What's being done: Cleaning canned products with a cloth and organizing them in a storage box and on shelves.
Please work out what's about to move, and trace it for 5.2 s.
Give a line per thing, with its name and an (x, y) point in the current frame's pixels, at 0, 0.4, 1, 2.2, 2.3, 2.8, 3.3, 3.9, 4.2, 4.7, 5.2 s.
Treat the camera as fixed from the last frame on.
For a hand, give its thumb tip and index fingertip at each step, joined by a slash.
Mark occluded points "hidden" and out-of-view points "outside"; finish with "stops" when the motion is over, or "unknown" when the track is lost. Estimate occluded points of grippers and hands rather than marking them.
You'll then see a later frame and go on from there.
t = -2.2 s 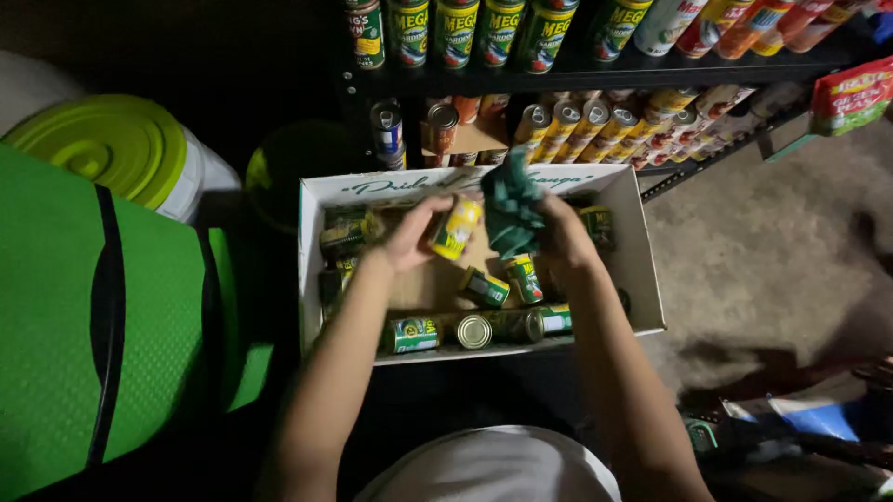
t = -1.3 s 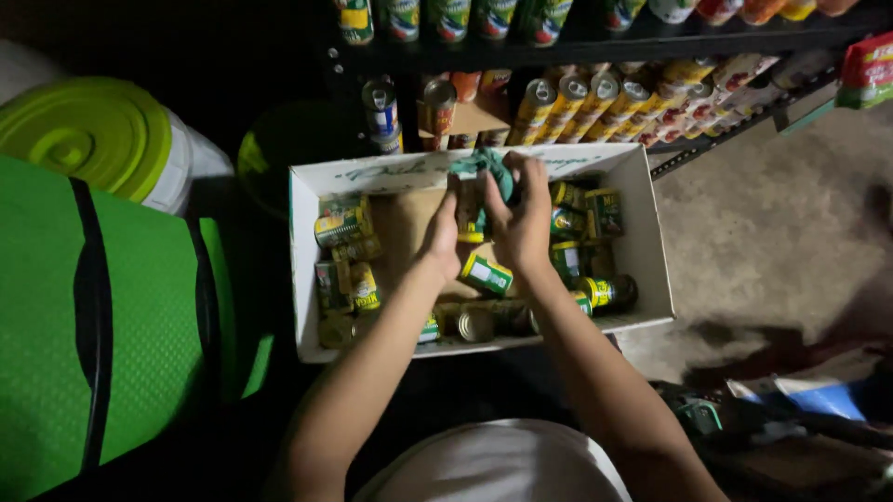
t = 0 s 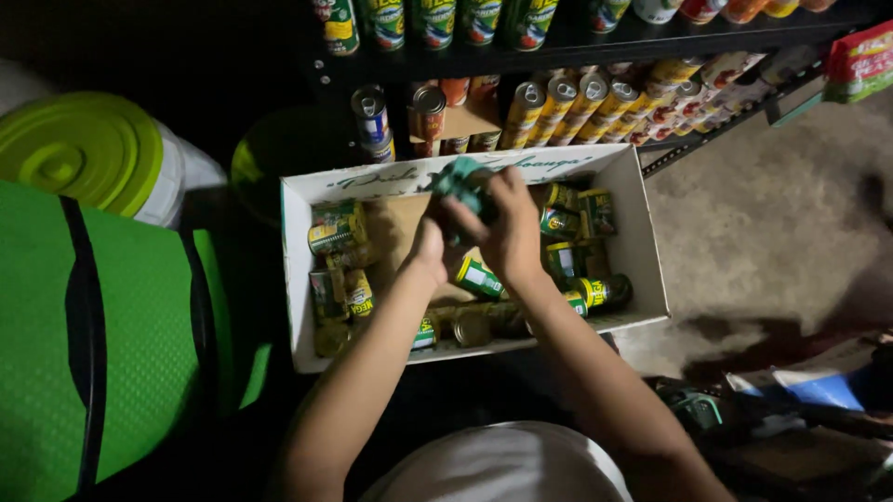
teal cleaning cloth: (463, 191) (455, 209) (465, 188) (513, 202) (514, 212) (499, 211) (459, 219) (487, 223) (481, 222) (477, 213) (470, 229)
green and yellow sardine can: (455, 227) (454, 226) (454, 223) (460, 214) (462, 218) (456, 207) (439, 202) stops
left hand: (426, 174)/(460, 211) (422, 169)/(461, 204) (421, 155)/(443, 198) (426, 174)/(468, 177) (433, 173)/(478, 184) (430, 177)/(457, 185) (421, 166)/(449, 196) (435, 160)/(434, 184) (431, 174)/(424, 196) (436, 177)/(424, 197) (429, 170)/(414, 182)
right hand: (446, 202)/(469, 184) (440, 231)/(463, 216) (454, 197)/(477, 185) (551, 184)/(515, 190) (552, 174)/(510, 185) (497, 186)/(522, 182) (469, 240)/(465, 224) (484, 215)/(492, 203) (463, 219)/(471, 210) (467, 207)/(475, 197) (465, 214)/(465, 210)

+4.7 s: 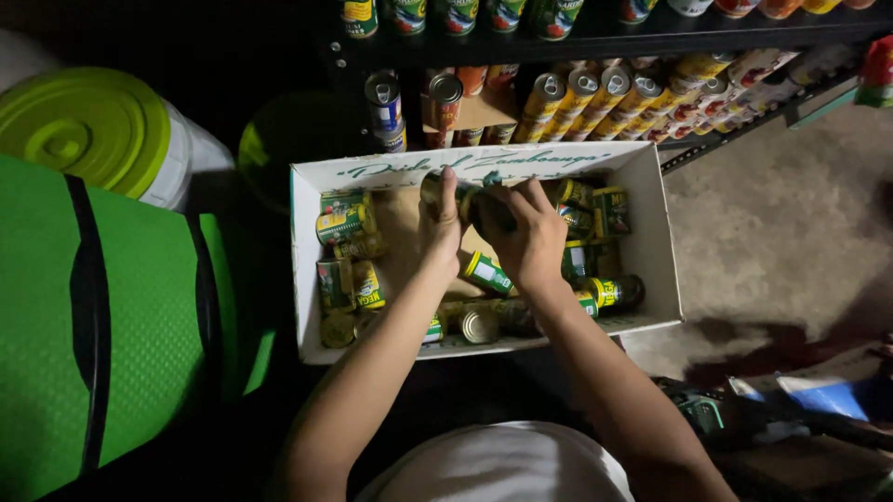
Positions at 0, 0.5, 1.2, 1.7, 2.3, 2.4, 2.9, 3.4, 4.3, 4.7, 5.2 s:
teal cleaning cloth: (490, 209) (481, 225) (532, 205) (499, 181) (507, 185) (519, 175) (500, 174) (489, 196) (490, 229) (538, 206) (538, 206)
green and yellow sardine can: (449, 198) (449, 191) (456, 178) (463, 196) (471, 199) (477, 202) (473, 204) (481, 197) (494, 184) (518, 186) (566, 126)
left hand: (449, 170)/(435, 189) (441, 162)/(425, 173) (486, 185)/(458, 154) (462, 204)/(474, 175) (500, 216)/(485, 187) (510, 226)/(495, 196) (505, 218)/(485, 200) (484, 216)/(486, 199) (501, 214)/(482, 205) (508, 217)/(491, 183) (542, 173)/(522, 132)
right hand: (480, 202)/(489, 193) (477, 209)/(477, 205) (532, 191)/(539, 189) (491, 193)/(511, 179) (494, 208)/(519, 186) (505, 193)/(531, 175) (487, 201)/(509, 178) (488, 229)/(499, 199) (505, 196)/(495, 175) (516, 196)/(517, 155) (560, 156)/(583, 125)

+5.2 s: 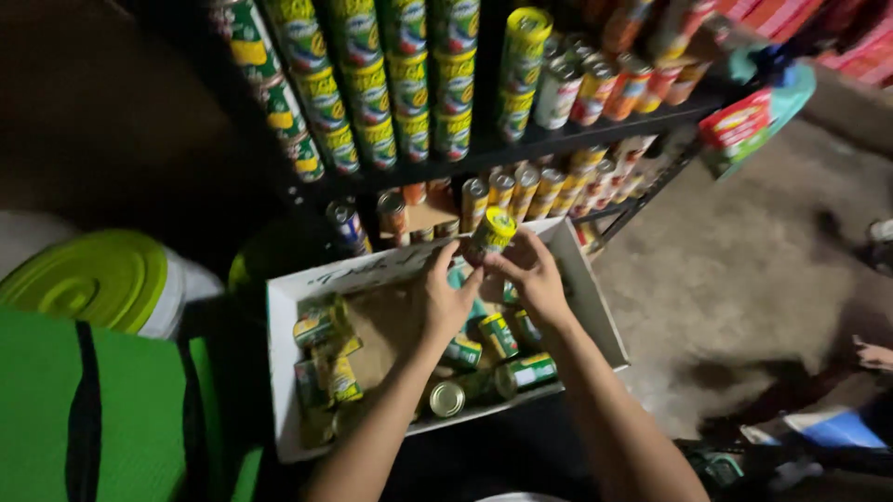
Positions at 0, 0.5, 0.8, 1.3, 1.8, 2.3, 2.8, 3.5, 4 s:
teal cleaning cloth: (467, 286) (467, 286) (467, 286) (467, 286) (467, 286) (467, 286) (467, 286) (428, 306) (416, 319)
green and yellow sardine can: (491, 234) outside outside outside outside outside outside hidden hidden
green and yellow sardine can: (446, 399) (446, 399) (446, 399) (446, 399) (446, 399) (446, 399) (446, 399) (446, 399) (388, 397)
left hand: (482, 274)/(459, 244) (581, 80)/(545, 13) (562, 64)/(526, 1) (506, 134)/(492, 81) (494, 201)/(493, 142) (495, 200)/(497, 155) (491, 204)/(493, 161) (457, 381)/(455, 327) (401, 385)/(407, 366)
right hand: (487, 259)/(501, 232) (568, 7)/outside (539, 4)/outside (512, 85)/(549, 30) (456, 86)/(473, 50) (454, 72)/(464, 44) (476, 99)/(481, 52) (448, 326)/(436, 299) (425, 344)/(430, 313)

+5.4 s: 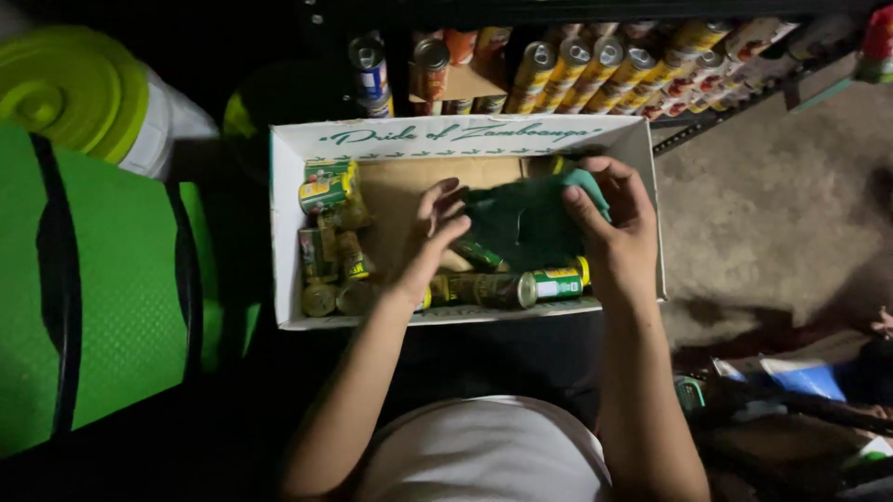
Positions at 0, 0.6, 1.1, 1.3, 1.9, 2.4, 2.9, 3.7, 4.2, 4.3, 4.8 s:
teal cleaning cloth: (533, 219) (491, 245) (474, 273) (462, 256) (563, 317) (601, 275) (540, 246) (497, 217) (523, 208) (528, 213) (535, 249)
left hand: (466, 213)/(454, 182) (513, 219)/(491, 198) (484, 228)/(507, 222) (437, 183)/(449, 186) (494, 360)/(517, 355) (521, 221)/(534, 196) (502, 242)/(513, 237) (482, 231)/(490, 223) (523, 232)/(480, 167) (509, 234)/(473, 149) (527, 247)/(520, 224)
right hand: (565, 192)/(588, 166) (521, 222)/(513, 194) (498, 287)/(505, 224) (514, 278)/(522, 251) (645, 373)/(627, 357) (724, 264)/(715, 254) (608, 241)/(601, 230) (591, 214)/(595, 188) (534, 239)/(540, 213) (534, 244)/(538, 210) (538, 264)/(550, 233)

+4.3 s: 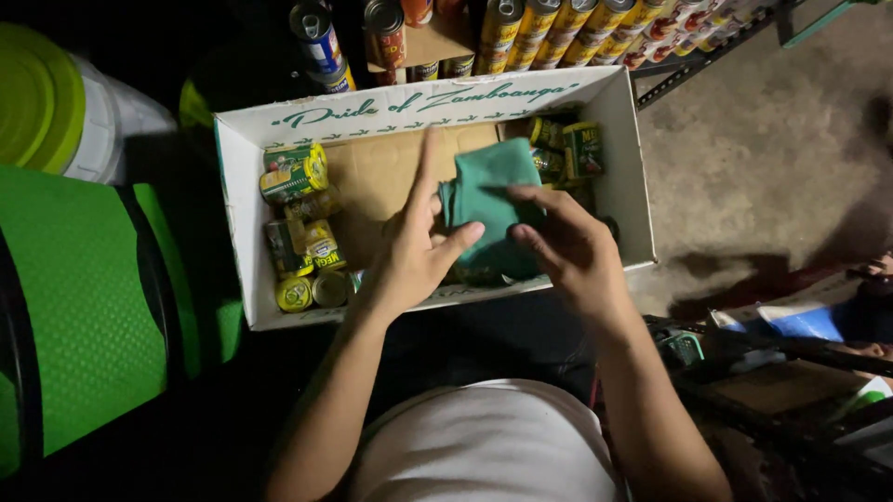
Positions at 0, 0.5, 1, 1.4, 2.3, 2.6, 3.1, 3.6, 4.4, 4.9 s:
teal cleaning cloth: (494, 206) (503, 249) (502, 211) (584, 196) (497, 206) (465, 235) (481, 216) (549, 177) (468, 236) (494, 203)
green and yellow sardine can: (394, 239) (394, 239) (394, 239) (403, 238) (458, 239) (442, 251) (450, 244) (461, 227) (440, 228) (455, 234)
left hand: (478, 226)/(430, 131) (498, 241)/(489, 214) (503, 232)/(475, 196) (427, 251)/(404, 209) (439, 199)/(467, 206) (431, 190)/(460, 195) (437, 199)/(461, 212) (470, 207)/(465, 206) (427, 206)/(449, 215) (434, 194)/(458, 197)
right hand: (508, 233)/(510, 194) (513, 255)/(525, 221) (543, 204)/(520, 203) (627, 174)/(602, 180) (471, 192)/(492, 174) (450, 242)/(474, 193) (492, 224)/(482, 189) (556, 136)/(529, 167) (447, 225)/(459, 207) (478, 183)/(489, 180)

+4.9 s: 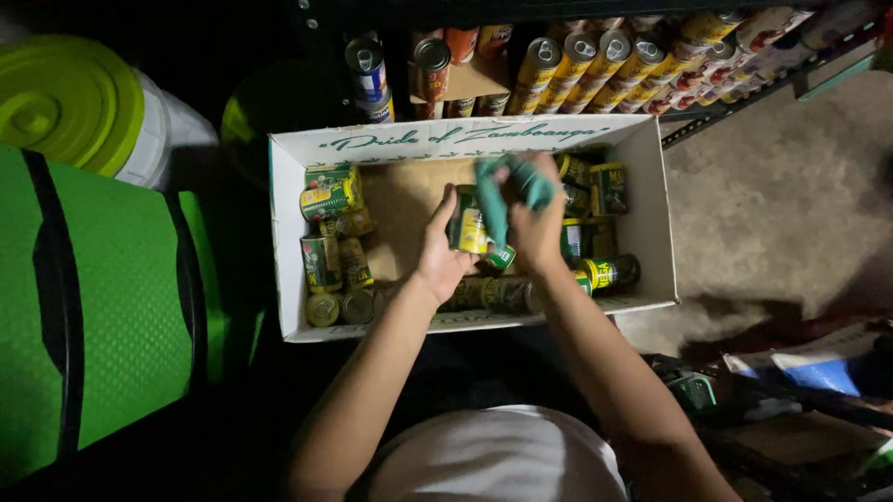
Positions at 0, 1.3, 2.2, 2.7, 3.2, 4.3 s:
teal cleaning cloth: (509, 191) (480, 233) (516, 187) (498, 203) stops
green and yellow sardine can: (472, 220) (456, 198) (439, 183) (434, 182) (428, 181) (436, 179)
left hand: (454, 184)/(474, 192) (442, 176)/(447, 174) (414, 164)/(445, 174) (418, 172)/(441, 178) (420, 171)/(426, 175) (452, 196)/(441, 160)
right hand: (495, 172)/(506, 171) (469, 225)/(476, 209) (486, 164)/(498, 161) (476, 201)/(483, 181) (473, 206)/(486, 194) (470, 200)/(479, 185)

